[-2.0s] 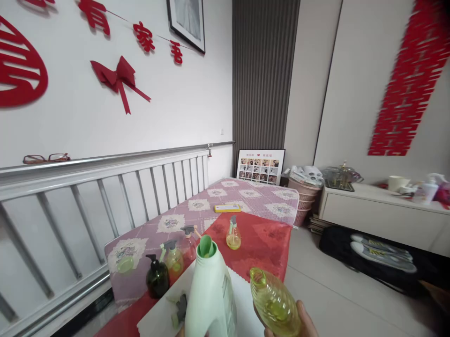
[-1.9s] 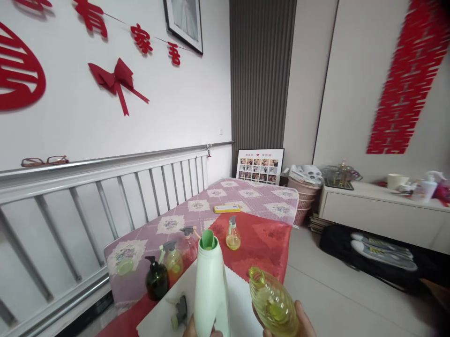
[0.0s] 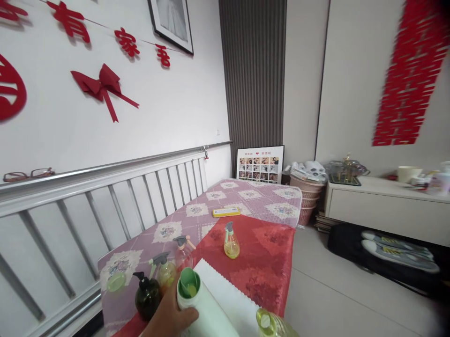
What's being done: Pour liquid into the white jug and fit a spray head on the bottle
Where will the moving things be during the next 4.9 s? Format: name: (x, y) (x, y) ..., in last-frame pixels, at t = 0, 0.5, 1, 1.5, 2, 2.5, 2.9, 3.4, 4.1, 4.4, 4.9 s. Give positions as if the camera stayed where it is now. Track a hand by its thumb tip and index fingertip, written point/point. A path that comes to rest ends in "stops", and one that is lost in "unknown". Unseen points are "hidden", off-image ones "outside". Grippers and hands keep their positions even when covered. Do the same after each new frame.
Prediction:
white detergent jug: (210, 316) (207, 332) (211, 329) (211, 330) (211, 328) (212, 330) stops
ribbed yellow plastic bottle: hidden (259, 315) (236, 283) (226, 281) (224, 272) (223, 270) (221, 269) (218, 270) (219, 265) stops
left hand: (198, 309)/(197, 279) (195, 333)/(185, 286) (194, 329)/(179, 286) (194, 332)/(182, 291) (194, 330)/(182, 290) (193, 331)/(182, 292) (194, 332)/(182, 291) (194, 333)/(182, 291) (194, 335)/(182, 291) (194, 335)/(183, 292) (194, 331)/(182, 290)

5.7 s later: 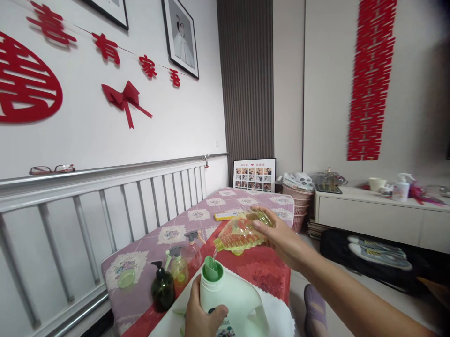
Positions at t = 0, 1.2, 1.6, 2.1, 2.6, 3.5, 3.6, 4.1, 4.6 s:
ribbed yellow plastic bottle: (243, 233) (242, 233) (240, 233) (239, 234) (235, 237) (227, 241) (227, 243) (234, 247) (249, 274)
right hand: (251, 217)/(250, 209) (247, 217)/(248, 208) (247, 218)/(247, 207) (244, 219)/(244, 208) (240, 222)/(240, 209) (225, 241)/(224, 212) (225, 248)/(222, 216) (235, 255)/(231, 217) (265, 300)/(250, 251)

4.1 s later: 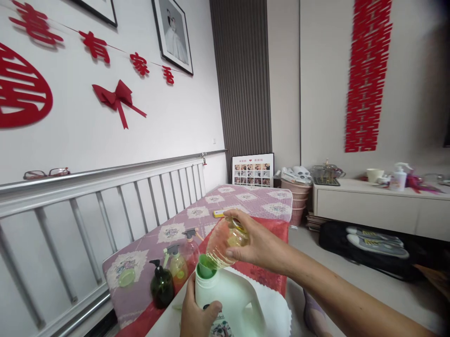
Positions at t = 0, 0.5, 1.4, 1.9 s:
white detergent jug: (225, 301) (225, 306) (218, 291) (213, 264)
ribbed yellow plastic bottle: (226, 242) (243, 269) (264, 287) (262, 286)
left hand: (212, 299)/(194, 270) (212, 299)/(193, 270) (203, 277)/(189, 264) (210, 250)/(196, 237)
right hand: (226, 251)/(223, 213) (258, 293)/(244, 246) (265, 290)/(266, 284) (264, 290)/(265, 284)

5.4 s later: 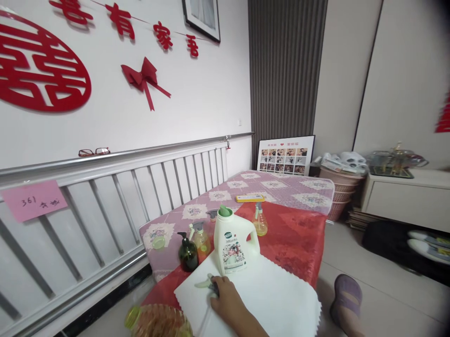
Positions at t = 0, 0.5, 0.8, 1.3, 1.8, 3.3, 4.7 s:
grey and green spray head: (212, 286) (277, 280) (319, 260) (292, 249) (259, 266) (250, 293) (253, 295)
right hand: (216, 300)/(211, 281) (279, 286)/(276, 277) (313, 270)/(317, 257) (286, 268)/(288, 253) (262, 286)/(254, 272) (251, 311)/(245, 296) (251, 315)/(245, 300)

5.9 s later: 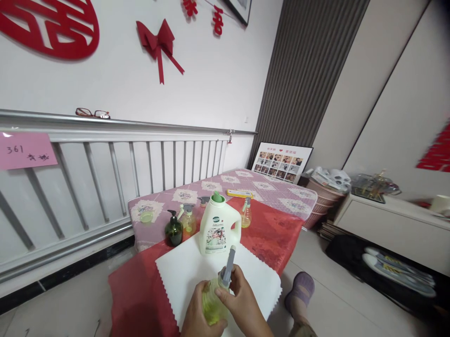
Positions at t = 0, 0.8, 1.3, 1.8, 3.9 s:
grey and green spray head: (228, 269) (222, 272) (222, 270) (224, 278) (209, 282)
left hand: (215, 323)/(206, 282) (220, 310)/(206, 278) (219, 306)/(205, 277) (217, 307)/(206, 279) (207, 288)/(207, 282)
right hand: (215, 286)/(220, 274) (211, 282)/(218, 280) (215, 283)/(213, 274) (210, 282)/(210, 282) (214, 293)/(212, 281)

